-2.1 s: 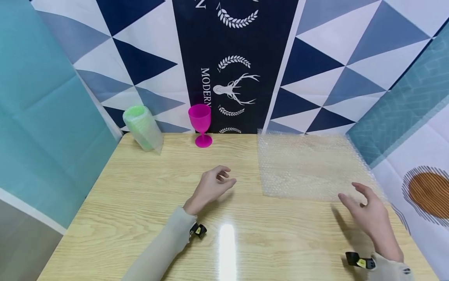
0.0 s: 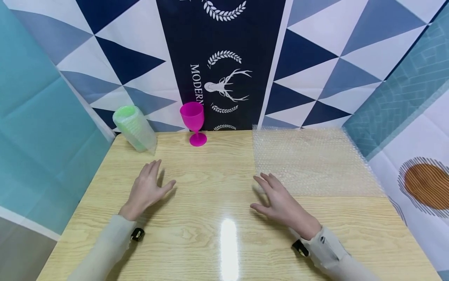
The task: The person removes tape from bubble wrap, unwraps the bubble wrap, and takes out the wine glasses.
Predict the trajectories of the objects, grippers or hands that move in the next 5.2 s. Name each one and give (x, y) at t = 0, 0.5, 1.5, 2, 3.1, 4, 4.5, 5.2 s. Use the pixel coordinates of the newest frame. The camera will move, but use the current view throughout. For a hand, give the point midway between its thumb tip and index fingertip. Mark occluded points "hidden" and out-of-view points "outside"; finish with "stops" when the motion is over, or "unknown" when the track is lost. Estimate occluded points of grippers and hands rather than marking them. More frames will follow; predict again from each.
green plastic wine glass: (133, 128) (133, 128) (133, 128) (133, 128) (133, 131) (142, 142) (156, 151) (184, 166)
clear bubble wrap sheet: (136, 131) (136, 131) (136, 131) (136, 131) (136, 134) (145, 146) (160, 154) (186, 170)
left hand: (174, 171) (162, 164) (133, 139) (131, 133) (131, 127) (141, 139) (156, 147) (183, 163)
right hand: (261, 191) (249, 195) (238, 184) (232, 181) (229, 186) (236, 180) (238, 172) (243, 163)

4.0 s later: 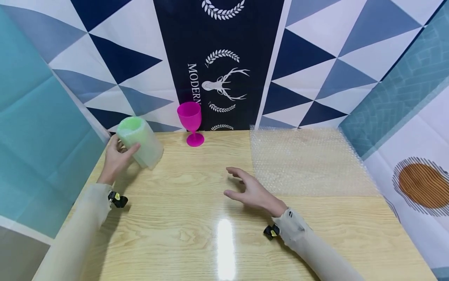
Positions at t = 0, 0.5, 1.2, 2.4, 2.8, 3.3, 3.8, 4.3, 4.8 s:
green plastic wine glass: (138, 140) (153, 149) (181, 165) (211, 179) (215, 180) (219, 183) (220, 188) stops
clear bubble wrap sheet: (142, 144) (157, 153) (183, 169) (212, 185) (215, 186) (220, 190) (221, 195) stops
left hand: (138, 137) (152, 146) (180, 162) (210, 175) (214, 177) (218, 181) (212, 181) (214, 176) (218, 177)
right hand: (233, 179) (236, 172) (241, 162) (224, 171) (226, 173) (230, 175) (233, 178) stops

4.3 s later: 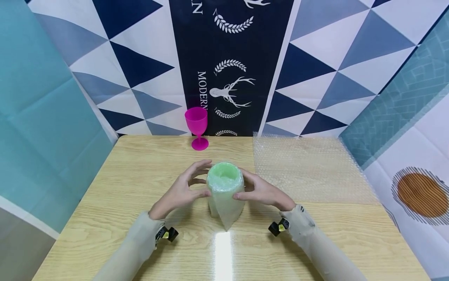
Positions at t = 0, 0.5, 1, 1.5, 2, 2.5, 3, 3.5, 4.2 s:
left hand: (220, 177) (223, 178) (223, 183) (227, 183) stops
right hand: (237, 181) (239, 183) (242, 182) (246, 177) (247, 168) (236, 174) (234, 187) (235, 195) (235, 189)

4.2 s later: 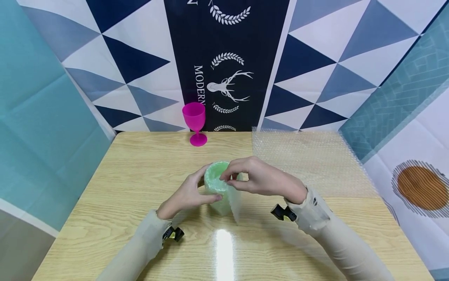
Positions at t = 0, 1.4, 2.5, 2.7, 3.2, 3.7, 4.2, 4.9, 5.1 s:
left hand: (228, 180) (225, 176) (227, 170) stops
right hand: (233, 185) (247, 177) (242, 178) (243, 177) (253, 171) (262, 164) (251, 159) (235, 151) (232, 155)

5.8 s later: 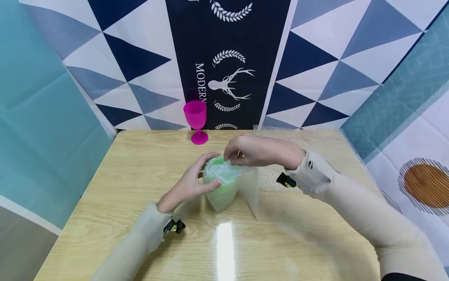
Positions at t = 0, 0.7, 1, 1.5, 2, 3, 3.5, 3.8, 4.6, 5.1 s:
clear bubble wrap sheet: (229, 184) (233, 182) (234, 180) (235, 178) (234, 177) (231, 176) (234, 175) (234, 173) (238, 168) (235, 161)
right hand: (235, 163) (239, 152) (240, 145) (237, 142) (238, 139) (242, 162) (248, 162) (257, 156) (273, 140) (275, 136)

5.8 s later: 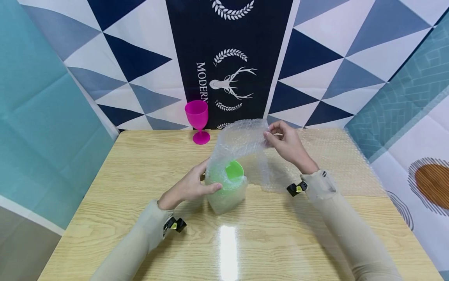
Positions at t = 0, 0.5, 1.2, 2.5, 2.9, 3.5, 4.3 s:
clear bubble wrap sheet: (235, 158) (237, 160) (239, 159) (235, 155) (233, 153) (231, 152) (221, 150)
left hand: (230, 170) (231, 170) (230, 169) (196, 150) (199, 155) (214, 162) (185, 150)
right hand: (274, 132) (276, 141) (292, 149) (287, 142) (281, 134) (275, 147) (278, 150)

